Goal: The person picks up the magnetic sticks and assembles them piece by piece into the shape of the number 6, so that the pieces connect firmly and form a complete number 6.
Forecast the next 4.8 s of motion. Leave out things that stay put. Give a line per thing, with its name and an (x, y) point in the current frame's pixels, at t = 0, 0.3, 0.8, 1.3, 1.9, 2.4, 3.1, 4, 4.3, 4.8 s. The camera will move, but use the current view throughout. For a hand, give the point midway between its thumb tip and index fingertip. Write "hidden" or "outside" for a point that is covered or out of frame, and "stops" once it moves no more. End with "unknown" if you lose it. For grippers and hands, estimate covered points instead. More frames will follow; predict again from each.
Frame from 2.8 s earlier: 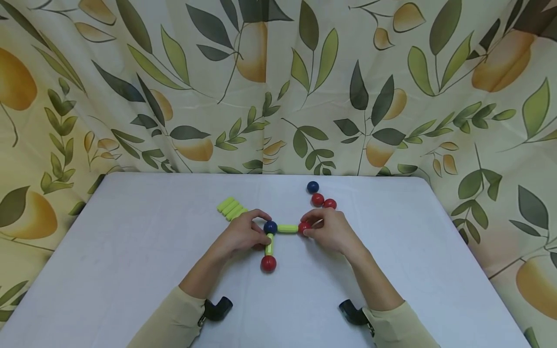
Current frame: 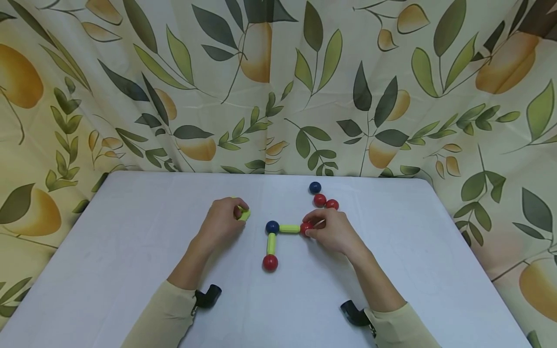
lime green magnetic stick: (244, 216) (245, 218) (244, 219) (247, 221) (249, 227) (253, 238) (265, 277) (270, 285) stops
left hand: (255, 216) (255, 219) (257, 220) (259, 221) (259, 227) (265, 239) (277, 272) (280, 282) stops

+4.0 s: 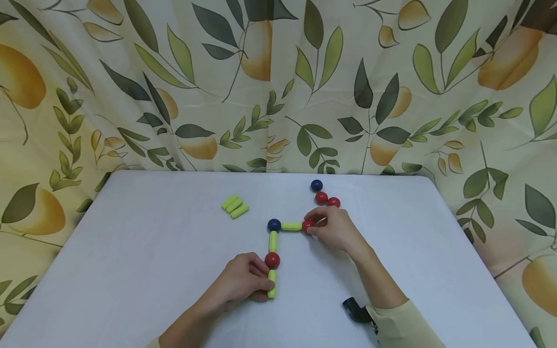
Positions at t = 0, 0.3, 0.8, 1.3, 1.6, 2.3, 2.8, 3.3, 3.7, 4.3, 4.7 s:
left hand: (281, 279) (282, 278) (280, 277) (281, 277) (277, 274) (272, 235) (283, 223) stops
right hand: (315, 224) (315, 224) (315, 224) (315, 225) (316, 225) (315, 225) (316, 225) (315, 226) (315, 226) (327, 215) (342, 205)

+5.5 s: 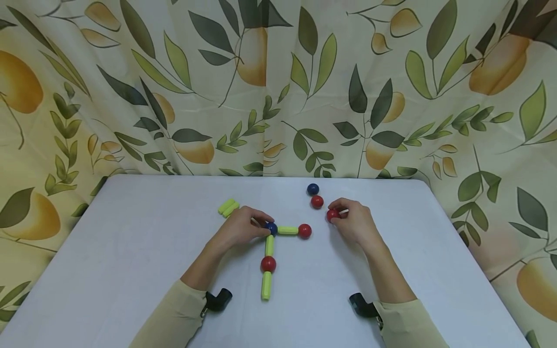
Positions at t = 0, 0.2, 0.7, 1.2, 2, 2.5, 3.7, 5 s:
red magnetic ball: (332, 216) (332, 216) (331, 222) (308, 247) (286, 290) (278, 306) (267, 304) (266, 304)
right hand: (339, 213) (339, 214) (336, 219) (313, 246) (292, 291) (284, 307) (273, 305) (291, 273)

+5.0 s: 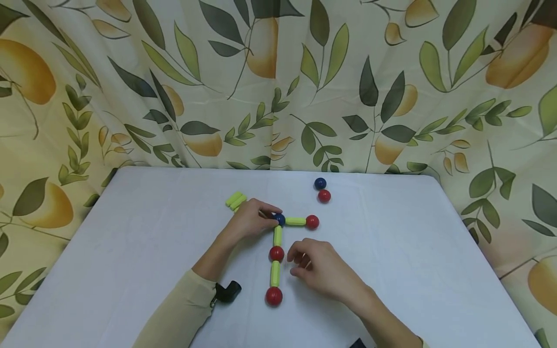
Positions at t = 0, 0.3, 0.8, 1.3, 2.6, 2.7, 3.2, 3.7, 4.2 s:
lime green magnetic stick: (240, 207) hidden hidden hidden (246, 206) (245, 207) (247, 210) (248, 212) (252, 215)
left hand: (289, 218) (289, 218) (288, 218) (289, 218) (259, 204) (258, 205) (257, 210) (259, 213) (263, 217)
right hand: (299, 267) (310, 243) (320, 218) stops

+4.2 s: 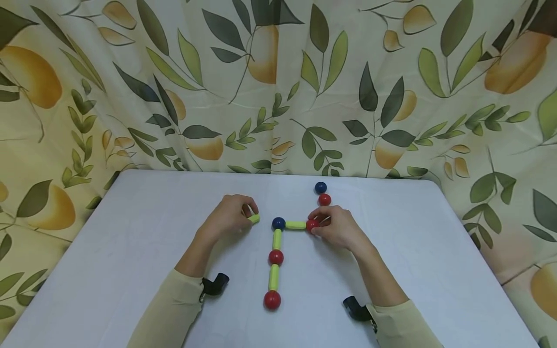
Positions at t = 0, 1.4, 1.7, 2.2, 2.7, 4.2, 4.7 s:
lime green magnetic stick: (252, 218) (298, 252) (299, 256) (298, 260) stops
left hand: (264, 220) (309, 251) (312, 256) stops

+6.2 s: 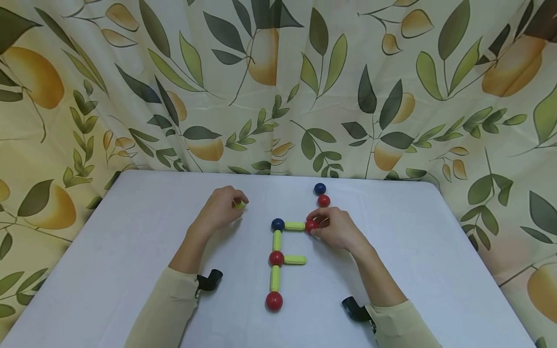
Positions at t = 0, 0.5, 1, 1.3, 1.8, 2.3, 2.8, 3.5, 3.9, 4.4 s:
lime green magnetic stick: (239, 206) (239, 206) (242, 209) (244, 211) (245, 213) (249, 218) (268, 228) (297, 266) (300, 281) (299, 295)
left hand: (253, 207) (250, 206) (253, 212) (255, 211) (256, 211) (261, 218) (278, 229) (309, 267) (312, 281) (312, 295)

